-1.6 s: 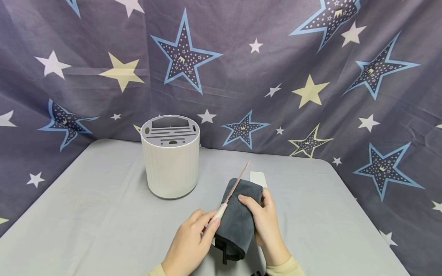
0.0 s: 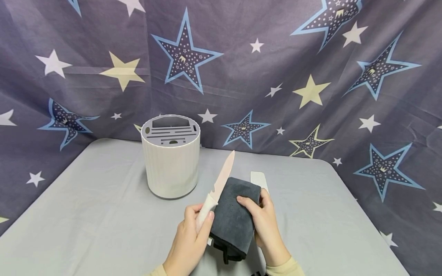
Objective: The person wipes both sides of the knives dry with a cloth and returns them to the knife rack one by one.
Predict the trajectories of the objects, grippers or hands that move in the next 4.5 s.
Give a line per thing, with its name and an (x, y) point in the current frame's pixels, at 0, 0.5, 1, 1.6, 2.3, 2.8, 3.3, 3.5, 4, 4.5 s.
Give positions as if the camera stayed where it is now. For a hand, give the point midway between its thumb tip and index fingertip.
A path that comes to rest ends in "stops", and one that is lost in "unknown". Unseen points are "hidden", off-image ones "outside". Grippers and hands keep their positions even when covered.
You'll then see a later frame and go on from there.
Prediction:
pink knife: (215, 195) (217, 199) (219, 203) (219, 205) (217, 204) (215, 202) (213, 198) (213, 196) (214, 195) (219, 198)
dark grey cloth: (235, 217) (234, 218) (231, 218) (232, 220) (231, 225) (229, 230) (226, 232) (226, 230) (227, 224) (233, 216)
left hand: (203, 207) (206, 210) (211, 214) (213, 214) (213, 212) (210, 209) (207, 206) (208, 204) (209, 203) (214, 207)
right hand: (236, 193) (234, 192) (231, 194) (230, 195) (226, 199) (223, 206) (221, 209) (221, 204) (221, 197) (229, 190)

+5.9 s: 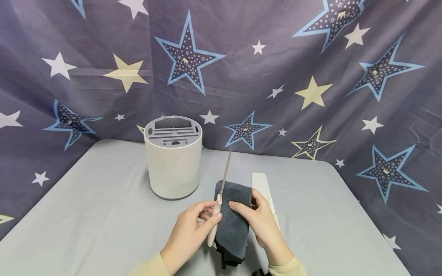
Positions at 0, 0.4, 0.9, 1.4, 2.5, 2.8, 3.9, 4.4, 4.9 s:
pink knife: (220, 197) (217, 193) (206, 176) (188, 148) (127, 117) (125, 116) (149, 130) (138, 113) (155, 131)
dark grey cloth: (233, 221) (229, 225) (228, 227) (229, 227) (230, 227) (230, 227) (229, 228) (232, 225) (242, 215)
left hand: (214, 210) (210, 205) (195, 187) (170, 153) (103, 110) (100, 107) (139, 120) (147, 126) (149, 128)
right hand: (228, 196) (226, 198) (225, 200) (226, 201) (226, 202) (225, 202) (225, 203) (229, 200) (241, 192)

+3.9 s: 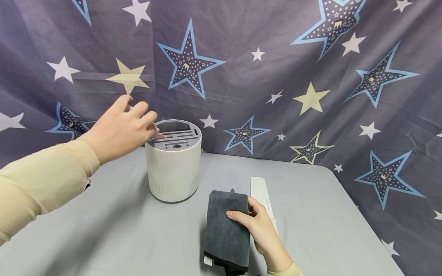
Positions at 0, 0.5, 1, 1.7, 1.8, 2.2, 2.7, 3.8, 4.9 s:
pink knife: (150, 133) (140, 116) (156, 133) (133, 121) (141, 125) stops
dark grey cloth: (227, 231) (231, 228) (240, 218) (264, 200) (266, 200) (269, 198) stops
white-handled steel knife: hidden hidden hidden (237, 220) (237, 220) (237, 220) (237, 220) (230, 240) (228, 194)
left hand: (141, 123) (149, 129) (150, 131) (159, 137) (171, 145) (208, 176) (230, 209) (231, 227) (220, 204)
right hand: (224, 205) (227, 203) (240, 195) (269, 183) (271, 182) (275, 181) stops

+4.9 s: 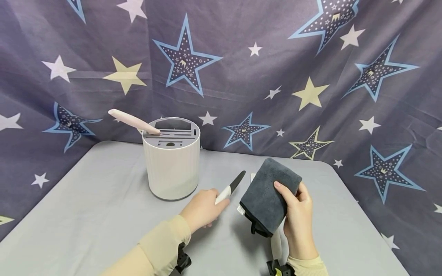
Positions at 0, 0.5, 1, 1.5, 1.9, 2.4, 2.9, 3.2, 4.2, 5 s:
dark grey cloth: (269, 196) (270, 195) (267, 195) (262, 194) (263, 190) (259, 189) (253, 185) (252, 184) (246, 187) (232, 197)
white-handled steel knife: (227, 192) (225, 190) (223, 192) (221, 195) (221, 195) (225, 198) (227, 198) (227, 198) (226, 198) (215, 200)
left hand: (219, 202) (217, 201) (212, 205) (211, 210) (212, 210) (216, 213) (219, 215) (220, 215) (222, 210) (216, 207)
right hand: (273, 177) (272, 178) (268, 181) (260, 181) (260, 177) (254, 179) (244, 182) (241, 185) (240, 186) (227, 197)

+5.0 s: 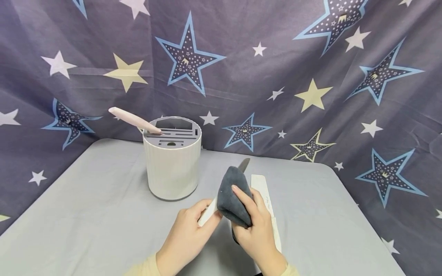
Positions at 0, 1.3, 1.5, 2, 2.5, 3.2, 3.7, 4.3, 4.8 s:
dark grey cloth: (234, 199) (232, 206) (233, 206) (242, 199) (251, 190) (248, 191) (235, 200) (237, 206) (240, 219)
white-handled steel knife: (217, 202) (213, 206) (213, 206) (222, 203) (226, 201) (224, 201) (215, 197) (214, 189) (214, 189)
left hand: (217, 209) (216, 212) (216, 211) (216, 215) (216, 219) (217, 219) (211, 212) (209, 204) (209, 205)
right hand: (229, 199) (221, 206) (224, 204) (232, 197) (241, 187) (238, 189) (226, 198) (229, 199) (233, 198)

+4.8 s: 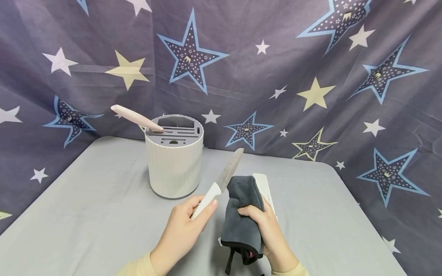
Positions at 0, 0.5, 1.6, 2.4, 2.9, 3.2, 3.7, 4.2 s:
dark grey cloth: (242, 218) hidden (248, 217) (264, 210) (275, 205) (274, 205) (271, 205) (269, 206)
white-handled steel knife: (217, 188) (219, 189) (225, 197) (230, 202) stops
left hand: (212, 204) (212, 206) (217, 210) (217, 217) stops

